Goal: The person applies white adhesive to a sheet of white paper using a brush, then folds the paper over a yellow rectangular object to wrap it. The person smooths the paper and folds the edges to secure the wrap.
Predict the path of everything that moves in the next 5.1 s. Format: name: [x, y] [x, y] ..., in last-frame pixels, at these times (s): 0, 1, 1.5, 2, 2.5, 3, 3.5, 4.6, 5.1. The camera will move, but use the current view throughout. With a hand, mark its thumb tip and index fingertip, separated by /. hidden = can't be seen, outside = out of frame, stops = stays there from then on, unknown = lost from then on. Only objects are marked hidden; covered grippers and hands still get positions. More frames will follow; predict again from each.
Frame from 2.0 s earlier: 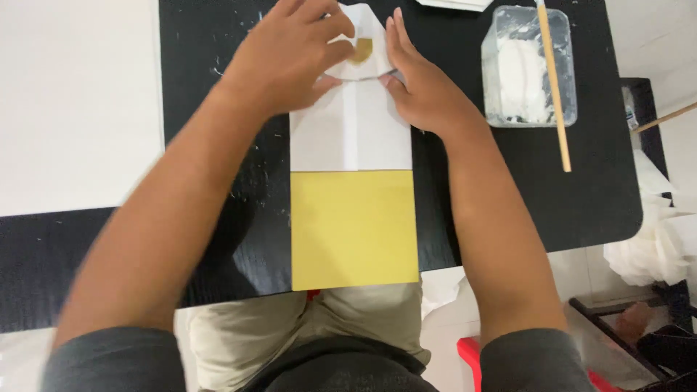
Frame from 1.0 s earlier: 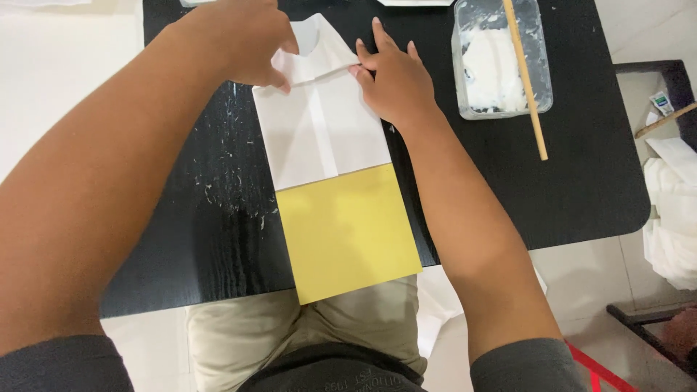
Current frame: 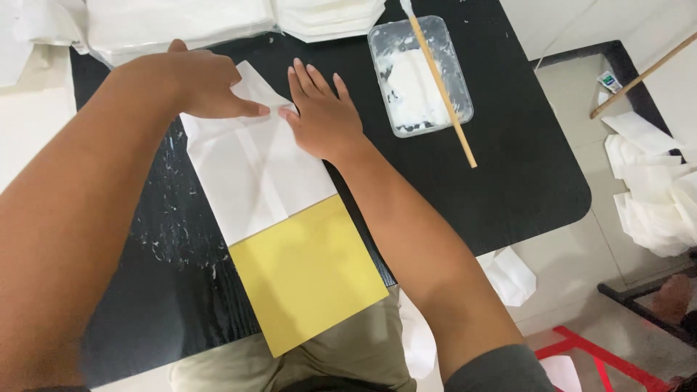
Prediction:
left hand: [272, 106]/[227, 94] [266, 80]/[244, 83] [258, 56]/[250, 60] [268, 108]/[228, 108] [229, 155]/[204, 107] [207, 149]/[219, 96] [200, 129]/[192, 68] [230, 157]/[234, 130] [226, 153]/[231, 141]
right hand: [282, 108]/[291, 71] [291, 106]/[294, 74] [292, 107]/[295, 75] [288, 109]/[293, 73] [283, 113]/[270, 86] [283, 113]/[271, 86] [288, 114]/[273, 87] [261, 113]/[270, 83] [258, 114]/[272, 83]

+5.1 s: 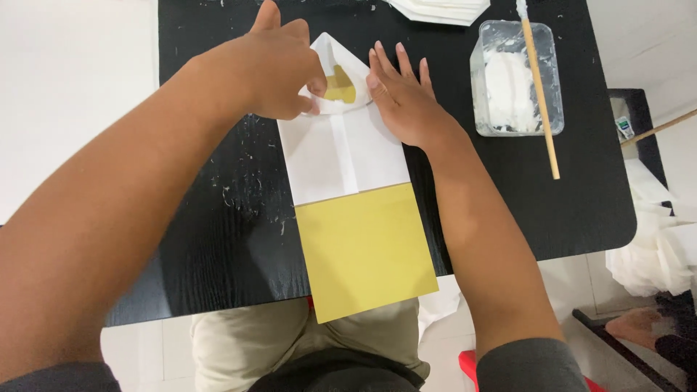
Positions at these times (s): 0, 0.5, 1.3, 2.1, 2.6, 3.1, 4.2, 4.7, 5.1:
yellow rectangular board: [365, 250] [370, 251] [379, 250] stops
left hand: [321, 109]/[321, 98] [323, 127]/[319, 98] [297, 115]/[312, 81] [322, 118]/[328, 89] [335, 148]/[303, 75] [337, 137]/[319, 82] [341, 130]/[321, 114] [336, 125]/[320, 114] [355, 151]/[329, 91]
right hand: [367, 77]/[371, 49] [367, 78]/[370, 52] [370, 79]/[368, 50] [367, 81]/[368, 50] [365, 84]/[366, 49] [345, 85]/[341, 56] [349, 88]/[343, 52] [346, 94]/[343, 55] [345, 95]/[342, 59]

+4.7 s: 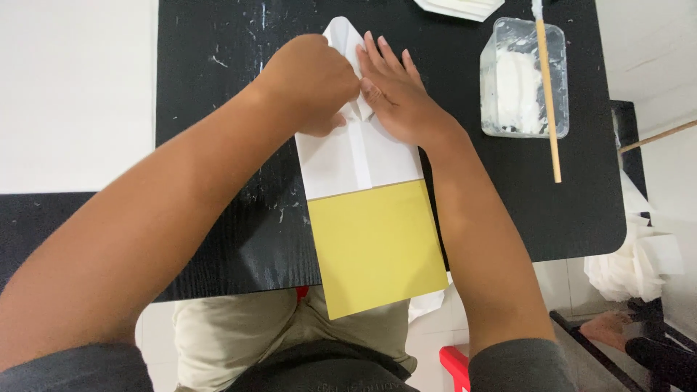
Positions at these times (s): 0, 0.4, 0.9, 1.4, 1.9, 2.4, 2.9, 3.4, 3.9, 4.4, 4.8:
left hand: [344, 115]/[328, 103] [362, 144]/[339, 79] [365, 154]/[354, 108] [361, 124]/[356, 109] [362, 106]/[354, 108] [365, 104]/[350, 118] [365, 106]/[351, 110] [369, 146]/[353, 130] [382, 173]/[360, 128] [376, 187]/[362, 133] [374, 201]/[366, 144]
right hand: [359, 84]/[356, 43] [357, 85]/[355, 47] [355, 87]/[354, 47] [362, 79]/[357, 42] [364, 79]/[357, 42] [363, 80]/[358, 41] [366, 79]/[358, 43] [361, 82]/[356, 44] [358, 87]/[356, 48] [353, 93]/[355, 47] [351, 114]/[359, 41]

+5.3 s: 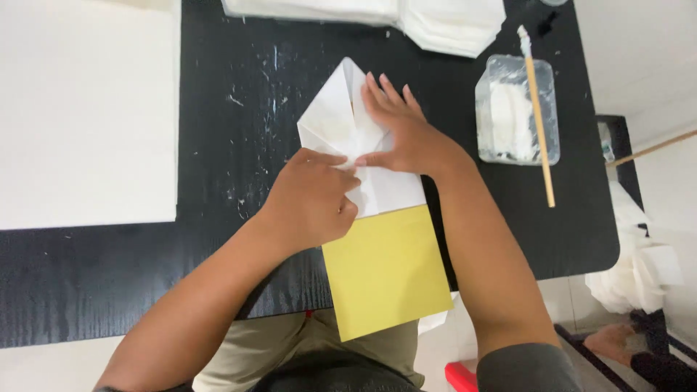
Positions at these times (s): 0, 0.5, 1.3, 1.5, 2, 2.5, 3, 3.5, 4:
left hand: [345, 201]/[353, 183] [368, 182]/[381, 78] [377, 151]/[371, 81] [375, 163]/[371, 84] [374, 168]/[365, 79] [372, 169]/[369, 80] [373, 169]/[371, 80] [374, 167]/[372, 81] [374, 170]/[364, 112]
right hand: [352, 164]/[360, 87] [357, 170]/[367, 80] [367, 137]/[369, 83] [364, 141]/[367, 83] [380, 115]/[405, 55] [365, 138]/[393, 69] [356, 146]/[391, 73] [367, 147]/[392, 76] [385, 124]/[385, 91]

